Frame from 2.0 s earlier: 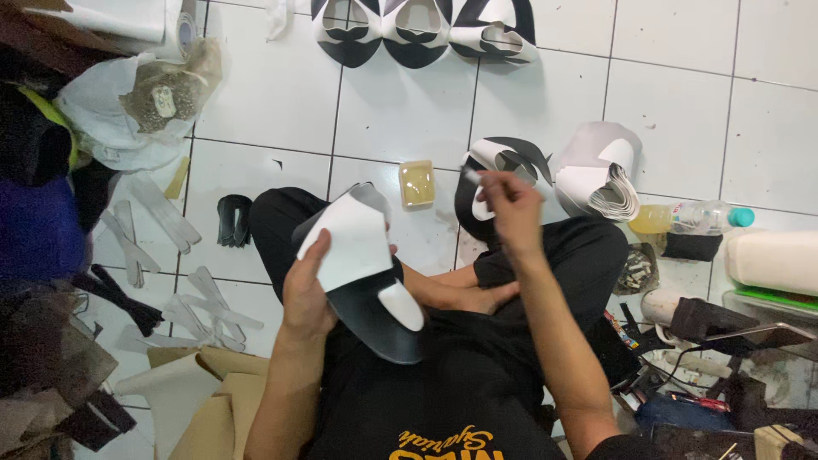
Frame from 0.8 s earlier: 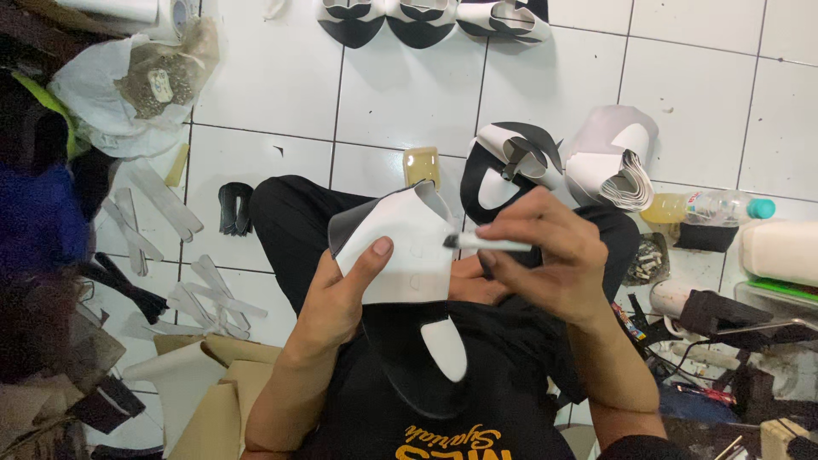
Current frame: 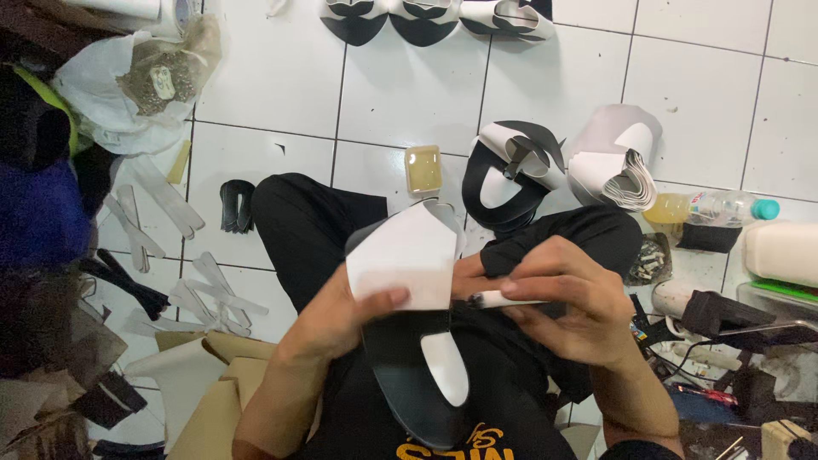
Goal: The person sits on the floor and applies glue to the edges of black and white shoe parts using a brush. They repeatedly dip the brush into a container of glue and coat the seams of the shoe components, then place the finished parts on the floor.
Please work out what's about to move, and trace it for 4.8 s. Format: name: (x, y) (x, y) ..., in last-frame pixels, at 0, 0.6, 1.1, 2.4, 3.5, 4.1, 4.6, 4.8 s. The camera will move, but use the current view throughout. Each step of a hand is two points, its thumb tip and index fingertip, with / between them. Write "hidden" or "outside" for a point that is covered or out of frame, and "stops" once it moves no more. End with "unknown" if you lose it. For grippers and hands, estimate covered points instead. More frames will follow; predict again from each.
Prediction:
small white-handled glue brush: (506, 299) (486, 271) (480, 286) (492, 286) (463, 289) (499, 245) (481, 246) (478, 248)
black and white shoe upper: (409, 313) (419, 293) (422, 296) (422, 289) (420, 232) stops
left hand: (413, 291)/(421, 264) (434, 285)/(438, 258) (433, 285)/(439, 262) (430, 272)/(435, 246) (371, 288)/(422, 233) (365, 254)/(409, 222) (361, 250)/(408, 225) (360, 245)/(409, 221)
right hand: (505, 307)/(500, 299) (488, 282)/(485, 273) (485, 295)/(481, 293) (491, 301)/(484, 291) (452, 300)/(441, 300) (489, 255)/(494, 236) (482, 254)/(477, 252) (479, 259)/(475, 259)

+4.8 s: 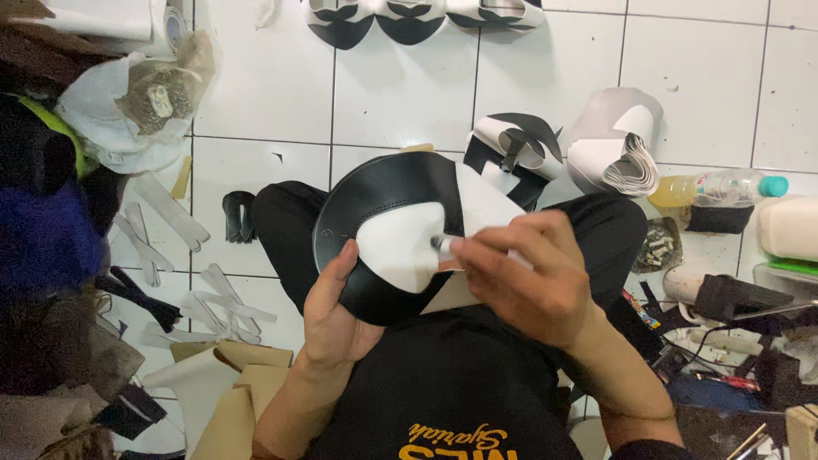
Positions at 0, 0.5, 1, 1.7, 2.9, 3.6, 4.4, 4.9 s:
small white-handled glue brush: (460, 247) (474, 262) (445, 329) (476, 281) (461, 267) (463, 255) (470, 283) (475, 274)
black and white shoe upper: (409, 238) (412, 236) (413, 233) (406, 212) (425, 233) (418, 230) (409, 224) (403, 224)
left hand: (347, 250)/(395, 223) (348, 243)/(399, 223) (345, 219)/(388, 210) (406, 250)/(389, 279) (414, 261)/(413, 278) (418, 271)/(426, 259) (400, 263)/(418, 253) (387, 256)/(412, 246)
right hand: (463, 258)/(457, 258) (469, 268)/(455, 268) (457, 329)/(447, 331) (461, 290)/(458, 280) (464, 268)/(459, 264) (474, 258)/(462, 257) (480, 285)/(472, 286) (485, 286)/(473, 274)

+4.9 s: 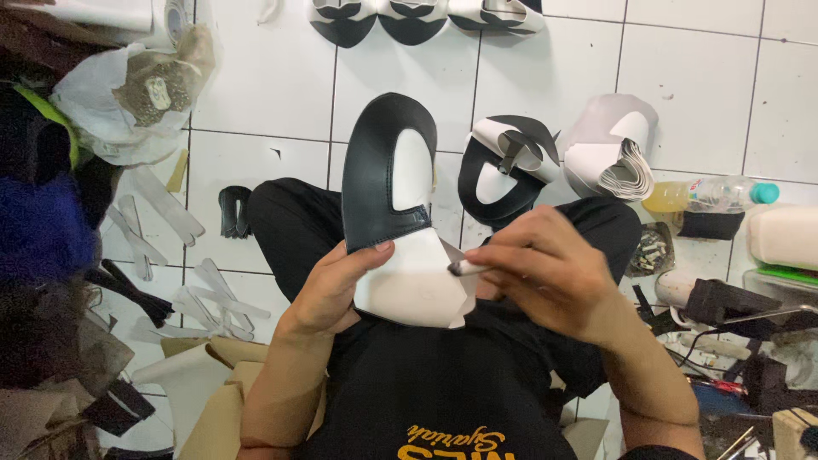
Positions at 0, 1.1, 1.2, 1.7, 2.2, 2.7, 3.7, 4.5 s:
small white-handled glue brush: (476, 267) (502, 285) (498, 295) (572, 324) (519, 242) outside (651, 209) (412, 163)
black and white shoe upper: (403, 217) (401, 217) (405, 220) (403, 217) (486, 205) outside outside outside
black and white shoe upper: (507, 164) (507, 164) (507, 164) (507, 164) (507, 164) (507, 164) (516, 133) (253, 245)
left hand: (386, 249)/(411, 239) (386, 244)/(414, 244) (391, 248)/(421, 249) (391, 247)/(426, 240) (388, 211)/(429, 221) (386, 241)/(397, 238) (490, 149)/(485, 139) (195, 244)/(190, 186)
right hand: (485, 278)/(474, 267) (510, 291)/(499, 278) (505, 300)/(497, 290) (559, 341)/(538, 329) (523, 246)/(516, 244) (594, 3)/(595, 11) (664, 217)/(652, 214) (411, 174)/(411, 166)

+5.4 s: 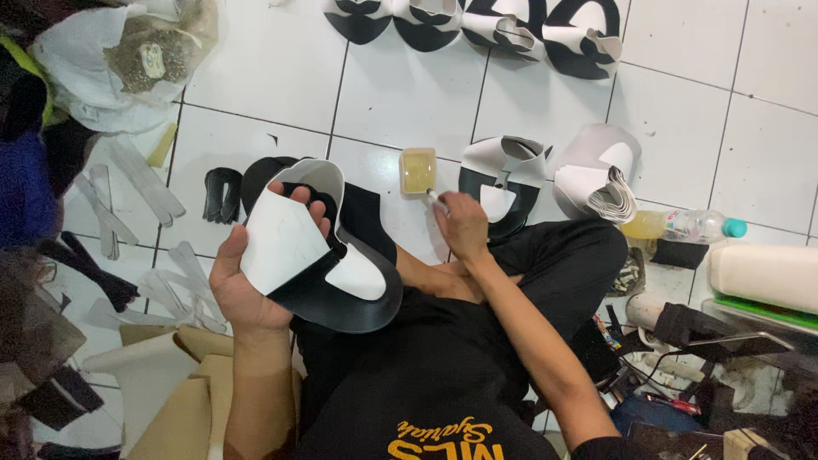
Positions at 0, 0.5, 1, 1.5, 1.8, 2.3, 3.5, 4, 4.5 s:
small white-handled glue brush: (437, 201) (442, 212) (451, 204) (506, 254) (504, 267) (504, 264) (481, 344) (480, 283) (480, 252)
black and white shoe upper: (320, 249) (328, 253) (356, 249) (390, 281) (399, 294) (402, 304) (413, 300) (427, 254) (414, 262)
left hand: (243, 237)/(279, 195) (263, 237)/(295, 194) (306, 228)/(333, 208) (357, 247)/(380, 230) (370, 270)/(398, 250) (379, 261)/(408, 258) (366, 229)/(379, 207) (418, 241)/(421, 229) (411, 241)/(408, 224)
right hand: (435, 215)/(442, 210) (441, 215)/(443, 211) (460, 206)/(454, 207) (495, 267)/(500, 245) (489, 278)/(490, 263) (488, 272)/(490, 260) (481, 361)/(464, 347) (473, 296)/(467, 282) (474, 256)/(473, 244)

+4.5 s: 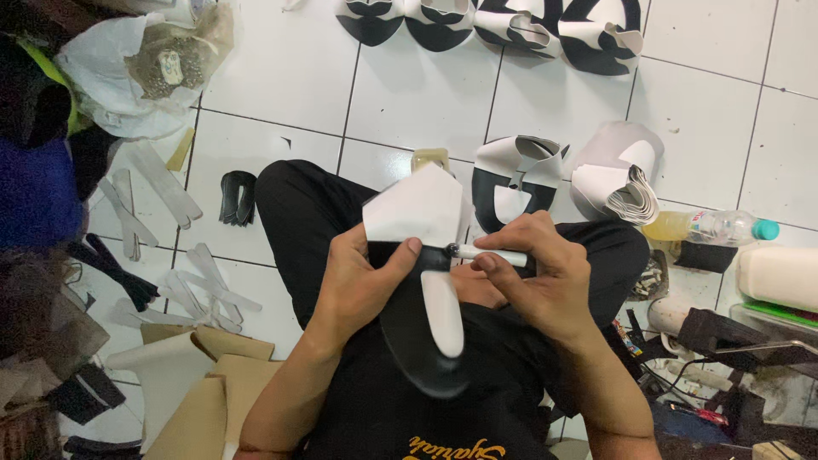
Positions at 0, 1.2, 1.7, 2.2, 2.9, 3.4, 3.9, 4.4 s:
small white-handled glue brush: (488, 254) (477, 257) (481, 258) (490, 264) (473, 319) (497, 288) (512, 243) (502, 236)
black and white shoe upper: (419, 266) (425, 270) (428, 271) (429, 274) (423, 254) (428, 225) stops
left hand: (418, 243)/(416, 226) (422, 243)/(423, 227) (426, 246)/(430, 231) (425, 245)/(427, 230) (380, 185)/(400, 219) (394, 251)/(421, 219) (396, 267)/(419, 230) (401, 262)/(427, 232)
right hand: (482, 258)/(482, 246) (483, 273)/(477, 277) (486, 269)/(481, 266) (486, 272)/(480, 267) (465, 334)/(453, 339) (488, 298)/(483, 290) (493, 244)/(504, 232) (490, 246)/(495, 240)

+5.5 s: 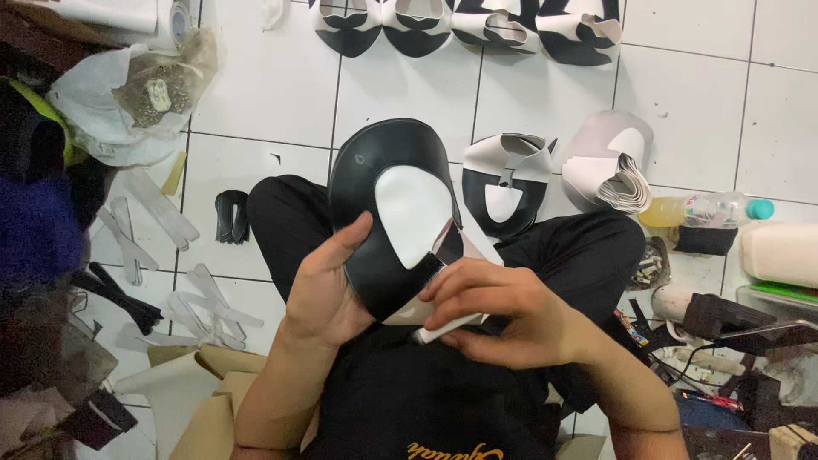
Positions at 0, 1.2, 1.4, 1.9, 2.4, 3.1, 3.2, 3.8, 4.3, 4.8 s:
small white-handled glue brush: (451, 325) (469, 273) (475, 267) (473, 275) (479, 284) (481, 291) (488, 288) (488, 286) (489, 287) (483, 308)
black and white shoe upper: (403, 224) (423, 243) (425, 240) (420, 240) (411, 237) (409, 244) (411, 249) (404, 239) (398, 231) (427, 236)
left hand: (363, 219)/(423, 212) (410, 270)/(418, 271) (407, 272)/(417, 265) (428, 296)/(431, 260) (425, 290)/(438, 265) (405, 300)/(421, 259) (407, 301)/(423, 265) (403, 291)/(420, 263) (398, 278)/(412, 246) (379, 220)/(417, 215)
right hand: (444, 338)/(435, 336) (469, 277)/(460, 277) (472, 276)/(461, 277) (468, 285)/(459, 286) (474, 278)/(464, 276) (481, 296)/(474, 288) (485, 297)/(480, 281) (485, 299)/(472, 297) (499, 303)/(483, 300) (487, 321)/(469, 310)

